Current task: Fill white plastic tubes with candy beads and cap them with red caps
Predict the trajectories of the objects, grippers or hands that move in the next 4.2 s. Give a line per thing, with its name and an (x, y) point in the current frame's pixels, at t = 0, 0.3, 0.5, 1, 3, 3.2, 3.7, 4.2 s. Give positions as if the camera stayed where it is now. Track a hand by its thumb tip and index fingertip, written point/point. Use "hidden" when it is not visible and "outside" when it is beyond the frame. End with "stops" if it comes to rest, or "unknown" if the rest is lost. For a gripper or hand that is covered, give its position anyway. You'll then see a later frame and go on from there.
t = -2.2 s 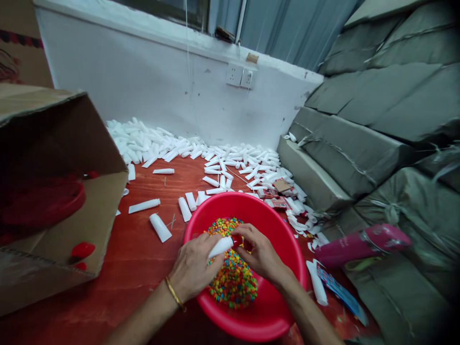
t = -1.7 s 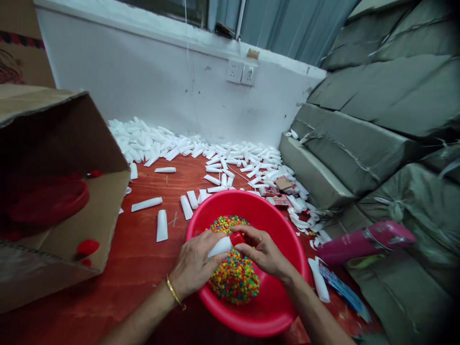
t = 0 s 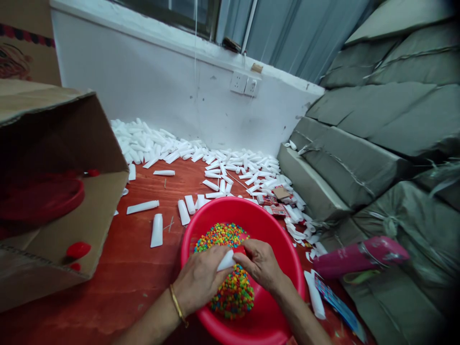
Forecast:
white plastic tube: (157, 230) (157, 230) (157, 230) (157, 230) hidden (162, 221) (180, 251) (204, 260)
red cap: hidden hidden hidden hidden (227, 246) (212, 246) (216, 251) (228, 253)
left hand: (229, 267)/(233, 256) (229, 266)/(229, 263) (228, 263)/(226, 263) (223, 262)/(225, 259) unknown
right hand: (234, 254)/(244, 261) (242, 249)/(240, 260) (238, 251)/(244, 261) (237, 254)/(233, 246) (231, 250)/(229, 246) (219, 244)/(215, 246) (217, 264)/(209, 253) (228, 259)/(220, 245)

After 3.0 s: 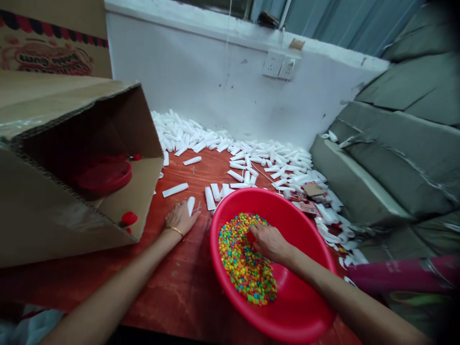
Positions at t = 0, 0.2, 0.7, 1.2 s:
white plastic tube: hidden (192, 204) (210, 232) (232, 243)
red cap: (251, 236) (236, 233) (243, 238) (255, 241)
right hand: (256, 239)/(253, 235) (244, 232)/(240, 234) (244, 249)/(236, 238) (255, 247)/(247, 232)

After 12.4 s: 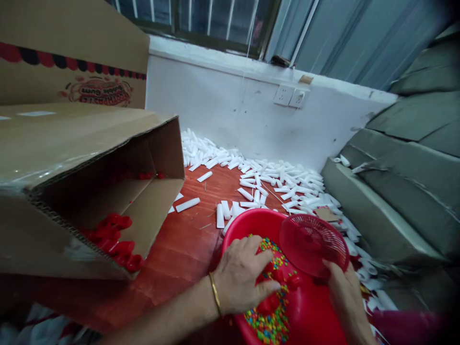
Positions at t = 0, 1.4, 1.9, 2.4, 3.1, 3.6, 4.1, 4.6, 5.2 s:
white plastic tube: hidden (222, 208) (176, 281) (176, 284) (219, 220) (190, 280) outside outside (165, 330)
bunch of red caps: (272, 290) (245, 280) (241, 284) (242, 282) (237, 268) (240, 279) (241, 284) (243, 284) (232, 281)
left hand: (275, 282)/(272, 257) (224, 210)/(218, 209) (173, 283)/(178, 276) (177, 279)/(178, 285) (221, 222)/(222, 213) (190, 278)/(201, 256) outside outside (174, 333)/(178, 308)

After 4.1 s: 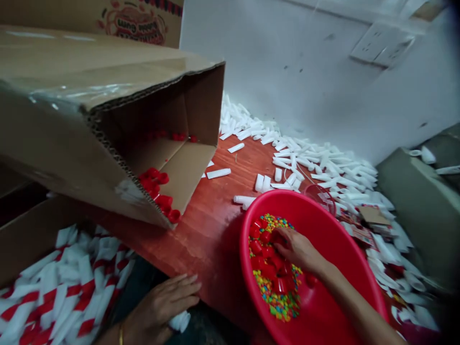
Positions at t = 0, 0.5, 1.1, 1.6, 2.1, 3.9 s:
white plastic tube: (179, 321) (169, 310) (201, 277) (217, 274) (249, 274) (288, 275)
bunch of red caps: (270, 259) (270, 259) (275, 260) (310, 252) stops
left hand: (177, 314)/(201, 302) (181, 308)/(187, 292) (209, 282)/(211, 263) (220, 286)/(226, 262) (255, 285)/(263, 260) (294, 295)/(286, 284)
right hand: (279, 244)/(273, 238) (283, 241)/(274, 227) (274, 272)/(262, 259) (275, 264)/(268, 264) (283, 280)/(278, 260) unknown

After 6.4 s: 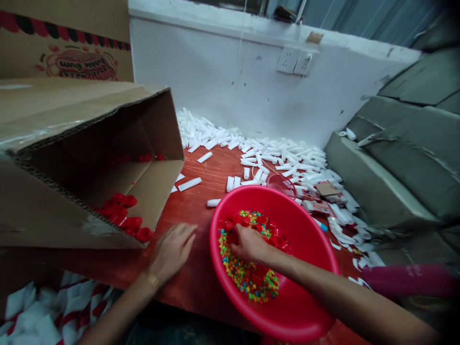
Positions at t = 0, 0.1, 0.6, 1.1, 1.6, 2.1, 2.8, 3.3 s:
white plastic tube: (213, 203) (214, 202) (204, 201) (238, 225) (243, 236) (241, 234) (239, 244) hidden
red cap: (232, 237) (237, 237) (237, 251) (263, 245) (266, 254) (265, 247) (267, 251) hidden
left hand: (191, 237)/(196, 229) (210, 211)/(212, 208) (208, 208)/(203, 204) (252, 232)/(247, 222) (256, 252)/(258, 242) (252, 223)/(246, 239) (252, 238)/(249, 243) unknown
right hand: (234, 244)/(236, 235) (243, 244)/(239, 234) (239, 263)/(235, 255) (255, 254)/(253, 241) (267, 253)/(256, 262) (261, 255)/(255, 240) (264, 248)/(266, 262) (265, 240)/(265, 239)

